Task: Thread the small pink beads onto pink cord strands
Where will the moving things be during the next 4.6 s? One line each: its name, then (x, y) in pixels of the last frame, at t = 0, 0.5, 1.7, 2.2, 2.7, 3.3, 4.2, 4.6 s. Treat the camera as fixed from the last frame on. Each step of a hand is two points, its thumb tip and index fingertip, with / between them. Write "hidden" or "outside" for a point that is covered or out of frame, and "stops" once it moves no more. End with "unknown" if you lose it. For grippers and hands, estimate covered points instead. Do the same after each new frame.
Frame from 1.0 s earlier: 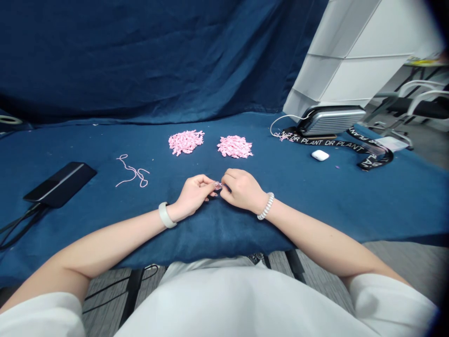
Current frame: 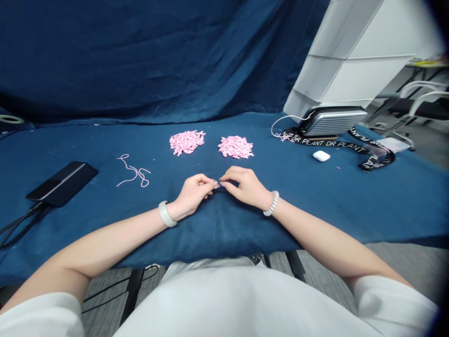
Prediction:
right hand: (224, 184)/(220, 184) (221, 187)/(218, 188) (221, 193)/(219, 195) (222, 192)/(220, 194) (221, 192)/(219, 192) (222, 187)/(224, 188) (220, 183)/(215, 182) (219, 185)/(215, 184)

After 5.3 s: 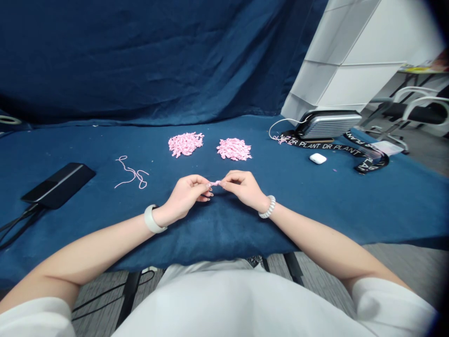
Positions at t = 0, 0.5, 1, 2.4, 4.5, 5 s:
pink cord strand: (128, 170) (128, 170) (128, 170) (128, 170) (129, 170) (149, 171)
left hand: (212, 185)/(209, 187) (215, 185)/(212, 189) (214, 184)/(212, 188) (212, 182)/(212, 187) (127, 150)/(123, 155) (200, 159)/(196, 150)
right hand: (220, 184)/(220, 188) (216, 188)/(215, 192) (217, 184)/(219, 191) (217, 183)/(219, 190) (215, 187)/(213, 186) (217, 181)/(208, 182)

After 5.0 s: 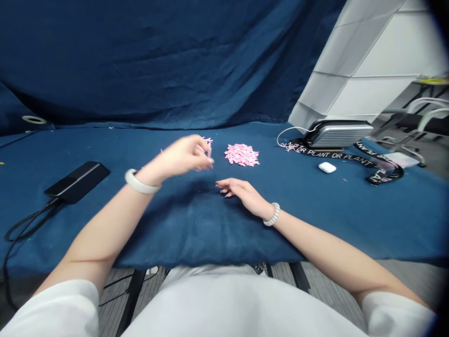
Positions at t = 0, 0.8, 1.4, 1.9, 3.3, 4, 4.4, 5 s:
pink cord strand: (160, 172) (233, 180) (221, 168) (224, 156) (224, 192) stops
left hand: (212, 163)/(208, 154) (226, 187)/(224, 190) (204, 169)/(206, 168) (195, 154)/(203, 131) (231, 177)/(228, 177) (229, 179)/(230, 178) (232, 182)/(232, 180) (233, 184)/(232, 185)
right hand: (227, 185)/(217, 186) (244, 168)/(244, 173) (255, 164)/(253, 160) (248, 169)/(245, 161) (242, 169)/(239, 170) (235, 176)/(235, 177) (232, 181)/(231, 172) (229, 183)/(228, 175)

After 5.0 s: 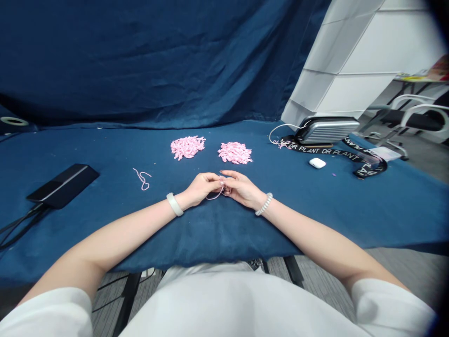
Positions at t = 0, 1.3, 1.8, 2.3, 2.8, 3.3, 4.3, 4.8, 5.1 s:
pink cord strand: (217, 193) (219, 185) (215, 184) (217, 187) (220, 189) (220, 190) (216, 195) stops
left hand: (225, 182)/(225, 183) (221, 171)/(218, 171) (217, 168)/(215, 169) (221, 173)/(218, 177) (224, 177)/(219, 181) (224, 178)/(220, 182) (228, 188)/(225, 192) stops
right hand: (221, 181)/(221, 173) (217, 185)/(216, 192) (216, 191)/(215, 197) (222, 187)/(224, 192) (225, 187)/(233, 192) (226, 186)/(230, 184) (223, 186)/(217, 184) (221, 181)/(224, 186) (224, 175)/(221, 178)

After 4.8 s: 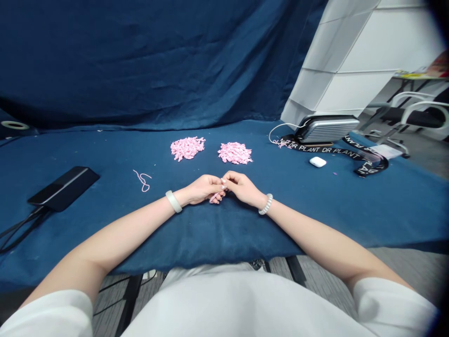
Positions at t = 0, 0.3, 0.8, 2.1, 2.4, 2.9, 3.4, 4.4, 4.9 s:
pink cord strand: (217, 194) (218, 193) (217, 195) (218, 195) (218, 195) (221, 190) (215, 180) (213, 176) (216, 185)
left hand: (227, 188)/(224, 190) (227, 186)/(223, 191) (227, 186)/(225, 191) (230, 189)/(227, 192) (230, 189)/(226, 194) (228, 183)/(225, 189) (218, 165)/(218, 167) (212, 159)/(211, 161) (221, 170)/(218, 172)
right hand: (221, 181)/(225, 186) (224, 176)/(222, 178) (223, 183)/(221, 186) (222, 181)/(230, 190) (223, 180)/(229, 189) (228, 169)/(229, 182) (213, 190)/(210, 191) (213, 191)/(214, 195) (221, 190)/(226, 195)

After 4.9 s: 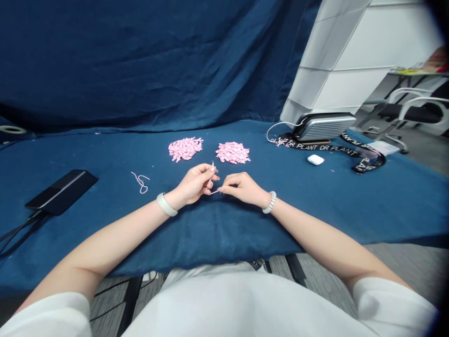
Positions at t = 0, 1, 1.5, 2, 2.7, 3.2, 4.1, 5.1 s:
pink cord strand: (214, 185) (219, 188) (219, 192) (220, 191) (219, 193) (223, 189) (224, 184) (228, 177)
left hand: (218, 170)/(216, 172) (224, 184)/(223, 187) (227, 188)/(226, 191) (227, 188)/(225, 190) (227, 188)/(225, 191) (228, 188)/(224, 193) (228, 189)/(225, 194) (227, 185)/(225, 188)
right hand: (219, 190)/(224, 195) (226, 178)/(228, 183) (224, 182)/(225, 184) (225, 181)/(219, 180) (223, 183)/(225, 188) (224, 182)/(224, 185) (222, 183)/(230, 192) (233, 165)/(238, 176)

